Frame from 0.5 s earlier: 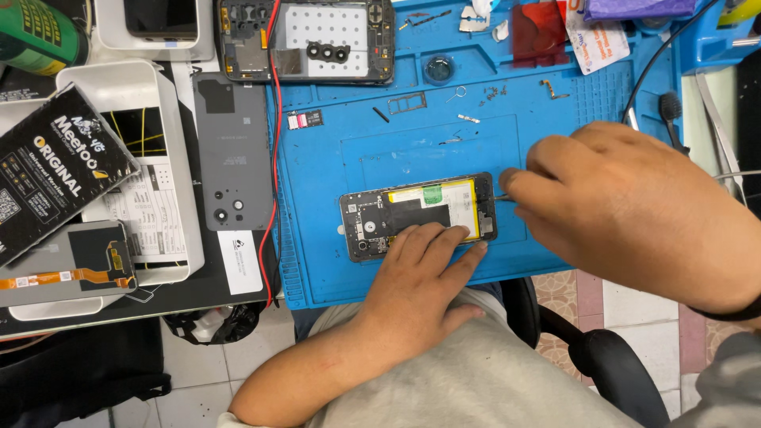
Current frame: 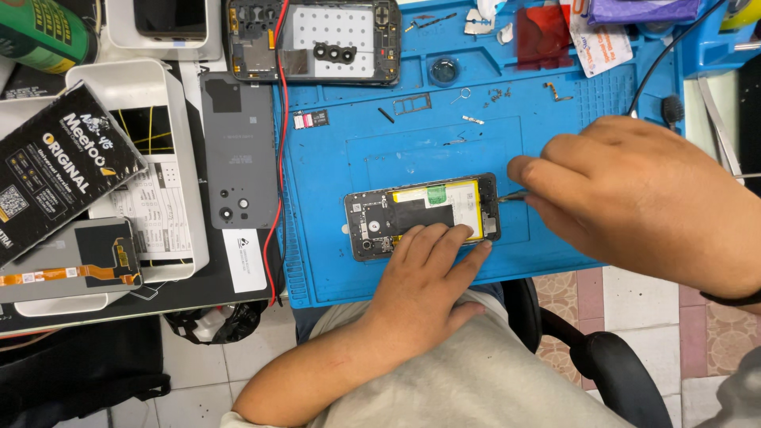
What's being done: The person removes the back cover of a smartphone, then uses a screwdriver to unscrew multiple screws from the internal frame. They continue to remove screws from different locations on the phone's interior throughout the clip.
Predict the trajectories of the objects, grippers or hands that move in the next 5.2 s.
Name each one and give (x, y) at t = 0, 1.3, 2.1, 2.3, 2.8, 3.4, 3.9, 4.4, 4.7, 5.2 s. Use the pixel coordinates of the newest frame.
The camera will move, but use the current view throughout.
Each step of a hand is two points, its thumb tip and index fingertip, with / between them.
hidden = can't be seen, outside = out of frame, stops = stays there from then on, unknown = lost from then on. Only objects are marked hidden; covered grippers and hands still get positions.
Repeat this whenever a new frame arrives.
metal precision screwdriver: (521, 196) (449, 149) (462, 148) (477, 173) (483, 206) (577, 180) (533, 192) (512, 194) (508, 191) (523, 187)
left hand: (474, 313)/(486, 244) (481, 313)/(476, 271) (371, 211)/(322, 169) (388, 220)/(312, 168) (395, 230)/(320, 170) (443, 270)/(408, 205) (477, 307)/(480, 238) stops
right hand: (529, 205)/(531, 170) (452, 162)/(461, 138) (460, 165)/(472, 140) (486, 185)/(496, 163) (493, 219)/(499, 197) (585, 199)/(596, 169) (556, 202)/(559, 192) (534, 205)/(524, 179) (529, 204)/(525, 170) (527, 202)/(566, 184)

